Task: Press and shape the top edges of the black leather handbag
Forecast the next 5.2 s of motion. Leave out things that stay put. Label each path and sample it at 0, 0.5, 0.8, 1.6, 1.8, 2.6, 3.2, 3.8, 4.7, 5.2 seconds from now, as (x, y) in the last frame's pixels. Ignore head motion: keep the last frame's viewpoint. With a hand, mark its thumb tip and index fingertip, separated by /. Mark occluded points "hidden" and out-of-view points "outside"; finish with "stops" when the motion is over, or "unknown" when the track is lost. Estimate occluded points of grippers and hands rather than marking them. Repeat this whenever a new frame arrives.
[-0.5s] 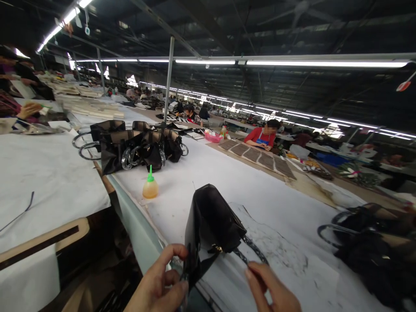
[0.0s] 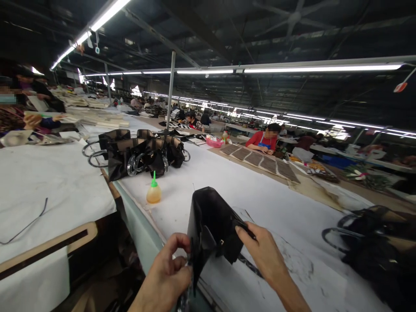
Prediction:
black leather handbag: (213, 234) (234, 271) (235, 269) (232, 255) (232, 257) (228, 253) (231, 258) (228, 257) (227, 256) (225, 256)
left hand: (198, 270)/(189, 254) (197, 275)/(193, 275) (223, 224)/(226, 211) (219, 221)/(229, 217) (226, 221)/(229, 220) (210, 217)/(222, 208) (217, 219)/(227, 216) (225, 218)/(227, 216) stops
right hand: (239, 226)/(244, 241) (267, 265)/(262, 266) (263, 261)/(262, 273) (268, 247)/(268, 257) (272, 251)/(270, 247) (260, 252)/(258, 239) (265, 243)/(260, 245) (267, 239)/(260, 235) (251, 227)/(251, 232) (240, 219)/(244, 227)

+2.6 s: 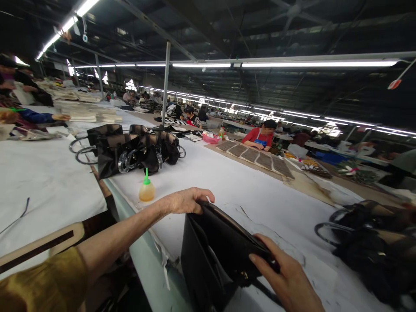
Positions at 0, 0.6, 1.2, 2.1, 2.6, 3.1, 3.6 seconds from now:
black leather handbag: (221, 253) (223, 259) (221, 258) (219, 256) (217, 256) (219, 256) (235, 264)
left hand: (202, 216)/(216, 207) (210, 219)/(220, 214) (218, 217)/(220, 215) (218, 215)/(221, 216) (219, 216)/(222, 217) (211, 218)/(220, 211) (224, 220)/(228, 216)
right hand: (253, 252)/(252, 238) (259, 242)/(254, 244) (260, 239)/(254, 234) (245, 225)/(244, 231) (234, 217)/(237, 226) (223, 212)/(227, 222) (248, 226)/(256, 239)

